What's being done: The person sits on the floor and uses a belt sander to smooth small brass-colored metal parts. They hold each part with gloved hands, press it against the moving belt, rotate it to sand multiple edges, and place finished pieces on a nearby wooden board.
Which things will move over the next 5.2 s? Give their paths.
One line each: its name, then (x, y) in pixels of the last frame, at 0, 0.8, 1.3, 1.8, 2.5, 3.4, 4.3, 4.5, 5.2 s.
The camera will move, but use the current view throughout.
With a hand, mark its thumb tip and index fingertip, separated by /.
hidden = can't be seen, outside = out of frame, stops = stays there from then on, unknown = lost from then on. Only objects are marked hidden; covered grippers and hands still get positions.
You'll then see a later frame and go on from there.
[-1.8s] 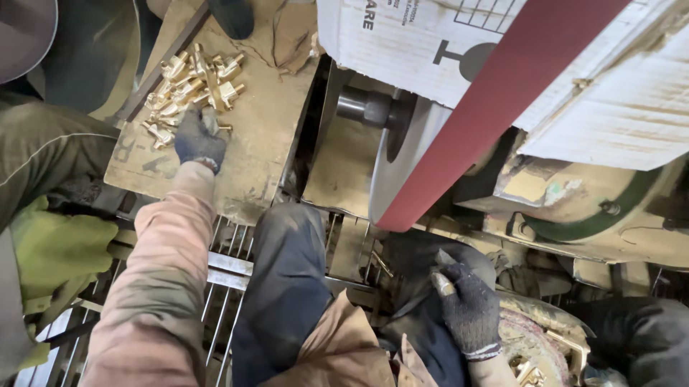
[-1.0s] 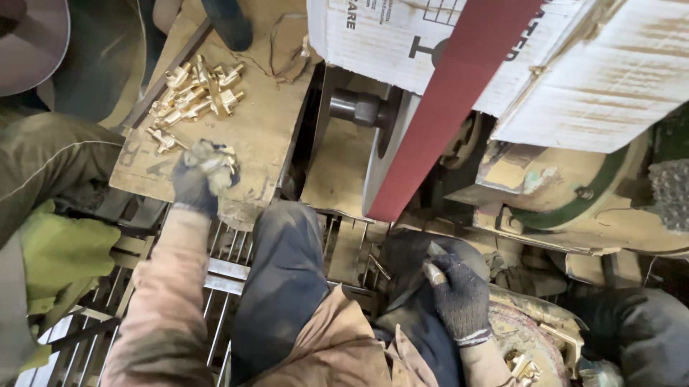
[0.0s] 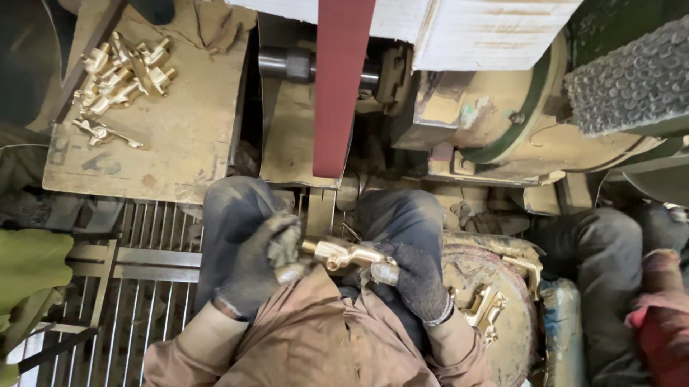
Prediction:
brass tap body: (347, 255) (348, 186) (340, 176) (334, 171) (329, 163) (333, 217) (313, 182) (311, 173) (315, 158)
dirty crumpled rag: (284, 245) (313, 201) (310, 196) (312, 196) (315, 193) (289, 227) (280, 193) (281, 186) (296, 171)
left hand: (305, 265)/(293, 223) (331, 203)/(329, 191) (329, 191)/(327, 187) (328, 191)/(329, 185) (325, 183)/(330, 177) (305, 232)/(316, 209) (290, 187)/(297, 164) (288, 173)/(296, 155) (305, 149)/(309, 156)
right hand: (374, 270)/(361, 254) (372, 195)/(384, 172) (357, 178)/(366, 155) (346, 154)/(349, 135) (344, 123)/(340, 127) (364, 219)/(361, 197) (348, 199)/(355, 189) (344, 184)/(343, 172) (346, 150)/(341, 157)

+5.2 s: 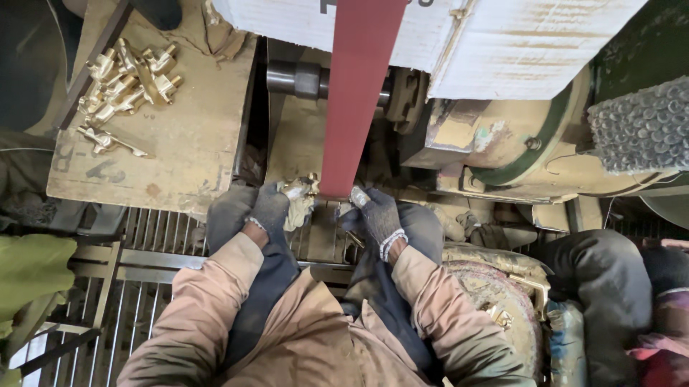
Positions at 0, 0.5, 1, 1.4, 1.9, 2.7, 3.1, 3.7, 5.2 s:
brass tap body: (319, 191) (315, 193) (315, 197) (310, 188) (317, 240) (383, 287) (361, 309) (344, 318) (339, 201)
dirty crumpled rag: (298, 204) (290, 208) (287, 211) (289, 202) (283, 260) (261, 267) (249, 258) (301, 291) (303, 213)
left hand: (309, 181)/(312, 188) (300, 188)/(306, 186) (294, 188)/(305, 183) (295, 172)/(306, 178) (290, 245)/(300, 225) (297, 293)/(284, 252) (269, 272)/(256, 234) (313, 321)/(324, 277) (314, 204)/(316, 197)
right hand: (351, 185)/(346, 190) (351, 197)/(347, 201) (346, 209)/(342, 196) (340, 198)/(338, 199) (358, 259)/(355, 228) (395, 266)/(372, 261) (367, 288)/(352, 294) (333, 299)/(326, 295) (358, 203)/(354, 194)

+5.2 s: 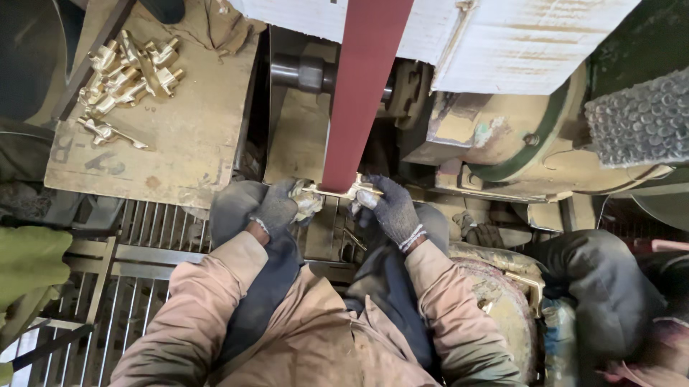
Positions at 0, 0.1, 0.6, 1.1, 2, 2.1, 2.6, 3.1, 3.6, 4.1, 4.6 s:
brass tap body: (342, 191) (342, 189) (340, 190) (341, 186) (349, 186) (349, 189) (358, 247) (359, 205) (354, 199) (346, 188) (341, 198)
dirty crumpled rag: (307, 203) (306, 202) (307, 201) (309, 198) (319, 199) (317, 205) (312, 246) (321, 211) (316, 206) (310, 200) (308, 208)
left hand: (317, 194)/(320, 187) (317, 191)/(319, 187) (318, 189)/(322, 185) (318, 186)/(320, 184) (328, 190)/(324, 193) (325, 193)/(328, 196) (322, 253)/(332, 231) (333, 202)/(338, 193) (328, 196)/(334, 191) (311, 176)/(324, 185) (315, 198)/(322, 195)
right hand: (361, 193)/(357, 185) (361, 189)/(357, 183) (361, 181)/(357, 183) (364, 173)/(358, 178) (374, 173)/(365, 182) (376, 177)/(369, 186) (381, 261)/(383, 234) (383, 212)/(380, 198) (378, 207)/(373, 193) (367, 183)/(362, 178) (365, 198)/(360, 198)

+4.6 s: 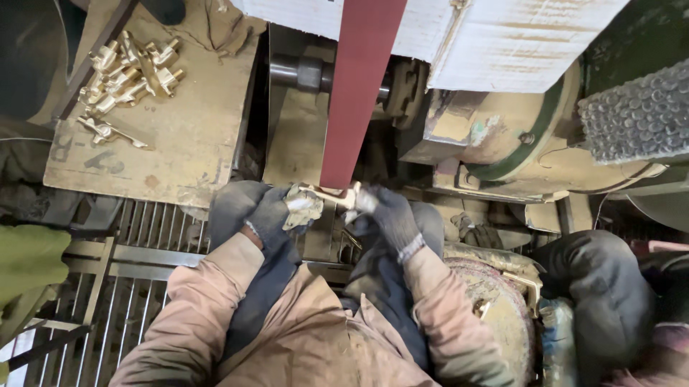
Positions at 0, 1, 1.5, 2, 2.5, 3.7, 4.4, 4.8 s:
brass tap body: (336, 198) (463, 293) (494, 340) hidden hidden hidden (488, 335) (488, 335)
brass tap body: (110, 132) (110, 132) (110, 132) (110, 132) (110, 132) (126, 135) (219, 238) (343, 275)
dirty crumpled rag: (303, 207) (317, 227) (324, 228) (315, 223) (178, 182) (106, 124) (191, 238) (295, 277)
left hand: (309, 197)/(317, 194) (325, 233)/(327, 222) (328, 238)/(333, 224) (326, 230)/(328, 216) (191, 175)/(173, 150) (114, 116)/(112, 107) (212, 261)/(210, 219) (302, 293)/(310, 251)
right hand: (360, 197)/(355, 197) (462, 316)/(473, 293) (495, 361)/(499, 347) (491, 275)/(490, 259) (384, 227)/(389, 218) (363, 197)/(367, 184) (302, 277)/(308, 238) (347, 282)/(353, 267)

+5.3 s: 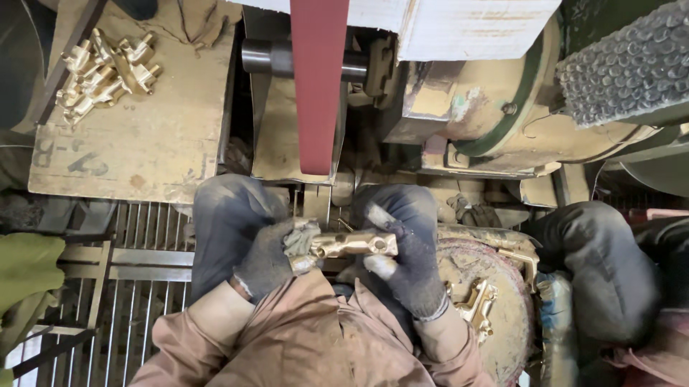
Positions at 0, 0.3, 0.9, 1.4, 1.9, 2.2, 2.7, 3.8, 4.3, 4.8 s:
brass tap body: (353, 244) (345, 214) (330, 178) (323, 174) (320, 173) (317, 170) (313, 177) (305, 196) (297, 169) (300, 163)
dirty crumpled rag: (301, 241) (299, 210) (295, 186) (297, 190) (300, 190) (297, 186) (293, 192) (261, 198) (266, 180) (276, 170)
left hand: (316, 260)/(317, 226) (316, 233)/(314, 201) (313, 193)/(303, 172) (311, 193)/(310, 180) (312, 189)/(315, 183) (308, 177)/(314, 175) (302, 181)/(309, 177) (266, 211)/(275, 173) (278, 167)/(280, 152) (289, 146)/(288, 150)
right hand: (373, 254)/(371, 215) (358, 225)/(368, 197) (340, 180)/(352, 159) (332, 157)/(335, 127) (331, 134)/(331, 124) (330, 123)/(325, 124) (327, 139)/(324, 148) (342, 213)/(340, 195) (333, 170)/(325, 166) (333, 149)/(326, 158)

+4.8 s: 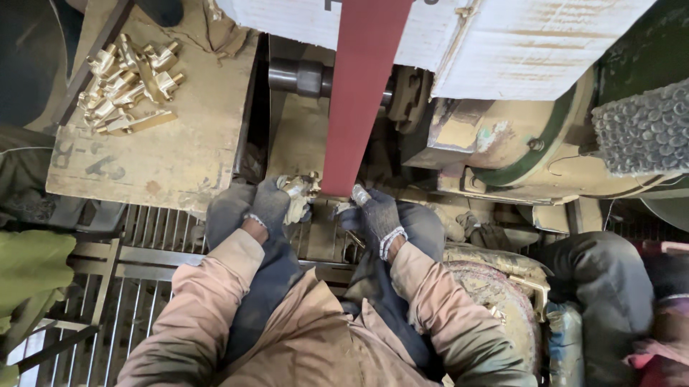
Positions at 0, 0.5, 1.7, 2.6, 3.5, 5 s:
brass tap body: (318, 190) (315, 191) (316, 208) (350, 310) (344, 243) (337, 198)
dirty crumpled rag: (295, 201) (289, 203) (281, 225) (313, 281) (296, 247) (304, 213)
left hand: (310, 178)/(308, 181) (301, 187)/(305, 177) (288, 203)/(299, 196) (322, 301)/(330, 264) (309, 258)/(309, 236) (318, 197)/(322, 194)
right hand: (354, 183)/(346, 190) (352, 194)/(348, 196) (346, 219)/(343, 214) (349, 291)/(338, 298) (358, 261)/(360, 228) (357, 187)/(356, 190)

